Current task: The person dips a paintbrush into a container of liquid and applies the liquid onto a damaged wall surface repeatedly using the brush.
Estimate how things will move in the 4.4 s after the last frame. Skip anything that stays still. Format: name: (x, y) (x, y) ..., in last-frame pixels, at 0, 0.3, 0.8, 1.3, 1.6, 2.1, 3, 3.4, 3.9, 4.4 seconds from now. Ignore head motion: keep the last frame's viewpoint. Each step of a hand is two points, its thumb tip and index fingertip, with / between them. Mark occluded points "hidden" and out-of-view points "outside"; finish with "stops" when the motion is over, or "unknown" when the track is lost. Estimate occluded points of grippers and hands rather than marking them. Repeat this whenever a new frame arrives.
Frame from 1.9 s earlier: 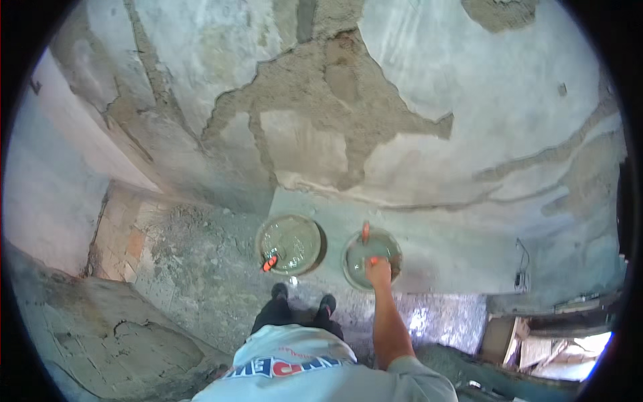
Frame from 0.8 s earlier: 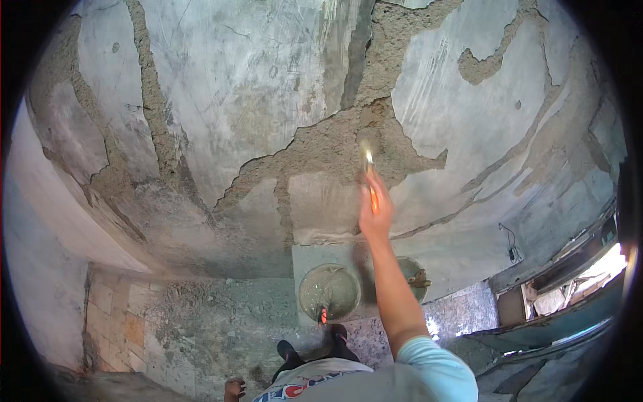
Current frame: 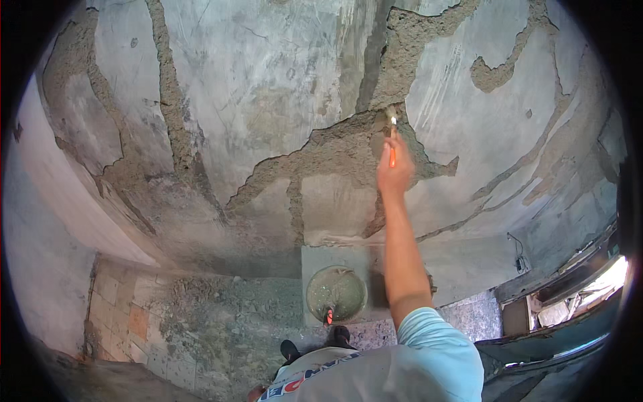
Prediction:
paintbrush with orange handle: (393, 137) (305, 180) (420, 281) (414, 295) (417, 297) (419, 292) (420, 295) (413, 286) (385, 257) (336, 255)
trowel with orange and black handle: (330, 316) (330, 316) (330, 316) (330, 316) (331, 313) (315, 297) stops
left hand: (247, 379)/(250, 379) (246, 373)/(249, 374) (270, 346)/(272, 347) (335, 292)/(329, 293) (354, 287)/(340, 296) (348, 310)/(344, 295) (345, 309)/(343, 304) (343, 315)/(340, 305) (255, 381)/(251, 378) outside
right hand: (381, 146)/(382, 141) (309, 191)/(309, 188) (424, 278)/(422, 281) (414, 292)/(414, 292) (417, 295)/(418, 296) (417, 294)/(419, 291) (420, 301)/(420, 298) (412, 288)/(414, 284) (375, 256)/(375, 255) (325, 255)/(324, 257)

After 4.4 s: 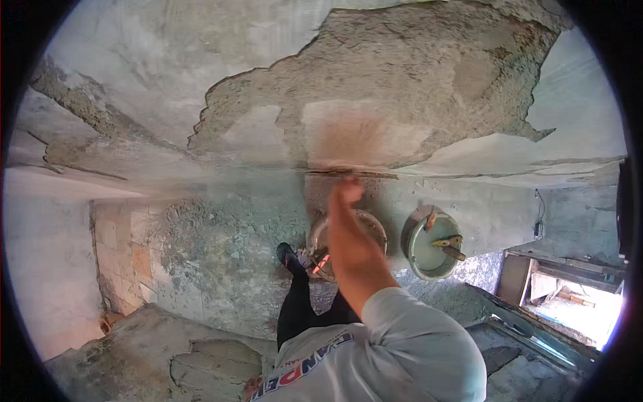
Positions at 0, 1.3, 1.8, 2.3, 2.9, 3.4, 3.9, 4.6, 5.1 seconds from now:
paintbrush with orange handle: (353, 182) (356, 177) (379, 175) (329, 180) (408, 211) (449, 254) (432, 244) (438, 251) (453, 76)
left hand: (262, 378)/(260, 376) (250, 362)/(252, 360) (255, 354)/(258, 351) (251, 364)/(252, 361) (256, 282)/(257, 280) (317, 6)/outside unknown
right hand: (340, 180)/(338, 182) (351, 177)/(354, 179) (374, 175)/(377, 172) (325, 179)/(326, 181) (425, 215)/(417, 212) (448, 254)/(448, 254) (433, 245)/(431, 243) (436, 250)/(435, 248) (431, 97)/(449, 70)

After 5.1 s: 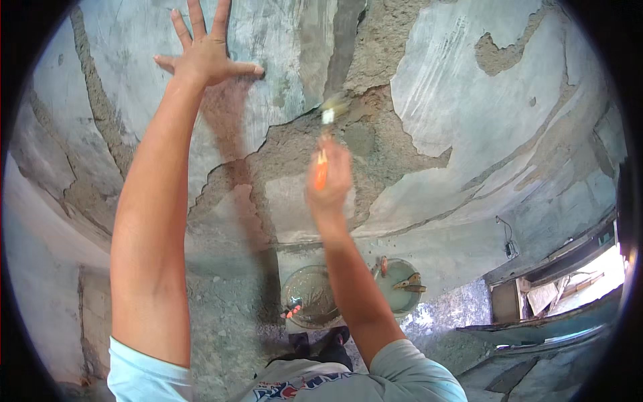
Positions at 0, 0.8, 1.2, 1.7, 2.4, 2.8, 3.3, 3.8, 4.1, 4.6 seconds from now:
paintbrush with orange handle: (325, 141) (261, 187) (335, 163) (406, 278) (414, 232) (366, 90) outside (400, 23) outside (413, 259)
left hand: (254, 76)/outside (260, 80)/outside (263, 77)/outside (260, 51)/outside (266, 61)/outside (268, 60)/outside unknown
right hand: (318, 156)/(321, 139) (267, 205)/(259, 193) (330, 178)/(332, 164) (410, 276)/(409, 278) (414, 241)/(414, 228) (375, 109)/(371, 97) outside (409, 23)/(399, 18) outside (412, 255)/(416, 259)

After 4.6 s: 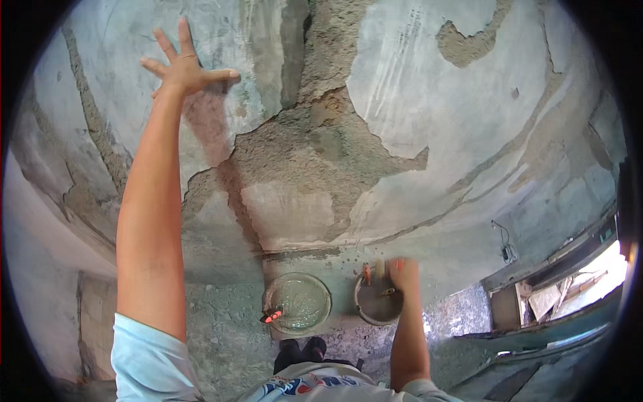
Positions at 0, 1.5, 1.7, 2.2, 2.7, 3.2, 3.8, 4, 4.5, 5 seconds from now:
paintbrush with orange handle: (390, 266) outside outside (298, 17) (402, 105) (382, 296) (395, 259) (414, 124) (357, 23) outside
left hand: (233, 75)/(177, 23) (228, 83)/(180, 27) (228, 83)/(181, 27) (223, 83)/(177, 27) (222, 82)/(177, 30) (208, 65)/(166, 26) (224, 77)/(176, 26) (221, 83)/(176, 29) (225, 85)/(180, 30) unknown
right hand: (388, 262)/(394, 266) outside outside (300, 33)/(296, 25) (408, 114)/(404, 105) (387, 294)/(388, 295) (396, 261)/(396, 257) (421, 138)/(421, 125) (371, 28)/(365, 13) outside

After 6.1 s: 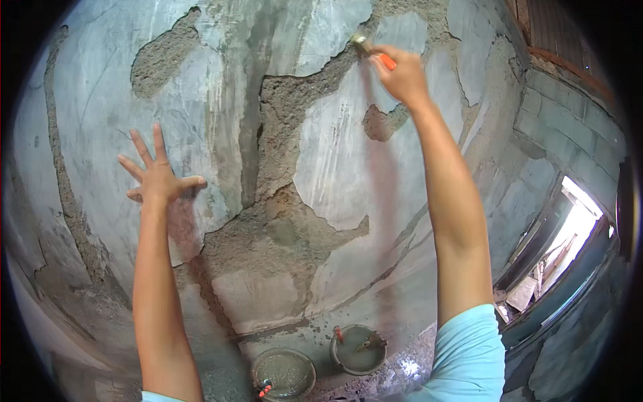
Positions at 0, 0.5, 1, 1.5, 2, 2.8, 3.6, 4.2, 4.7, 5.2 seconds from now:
paintbrush with orange handle: (373, 52) (378, 279) (364, 353) (364, 315) (288, 106) (282, 162) (300, 178) (367, 346) (362, 309) (290, 186)
left hand: (199, 184)/(161, 125) (193, 170)/(167, 115) (204, 170)/(187, 115) (207, 193)/(187, 121) (214, 197)/(194, 122) (212, 195)/(195, 121) (212, 192)/(195, 120) (207, 171)/(186, 114) (209, 185)/(189, 117) (214, 191)/(195, 120)
right hand: (376, 57)/(375, 47) (379, 278)/(376, 279) (360, 353)/(362, 354) (368, 317)/(367, 316) (292, 118)/(287, 103) (290, 171)/(282, 161) (307, 188)/(300, 179) (364, 342)/(367, 346) (363, 311)/(364, 307) (293, 199)/(288, 187)

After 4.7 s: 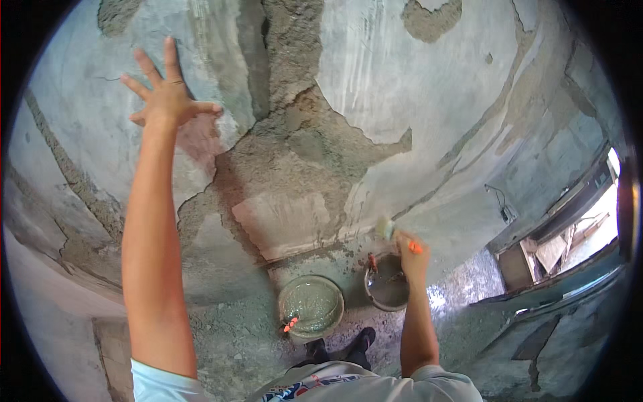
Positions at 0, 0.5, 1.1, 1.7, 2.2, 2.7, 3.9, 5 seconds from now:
paintbrush with orange handle: (399, 237) (308, 89) (335, 64) (338, 106) (332, 172) (353, 148) (308, 180) (221, 233)
left hand: (214, 104)/(176, 38) (219, 109)/(184, 39) (216, 110)/(183, 40) (218, 106)/(182, 38) (217, 106)/(183, 38) (219, 105)/(184, 38) (218, 115)/(187, 46) unknown
right hand: (399, 240)/(401, 235) (313, 104)/(307, 90) (337, 80)/(330, 64) (336, 119)/(330, 109) (338, 179)/(332, 171) (361, 159)/(358, 150) (306, 201)/(304, 189) (230, 237)/(224, 232)

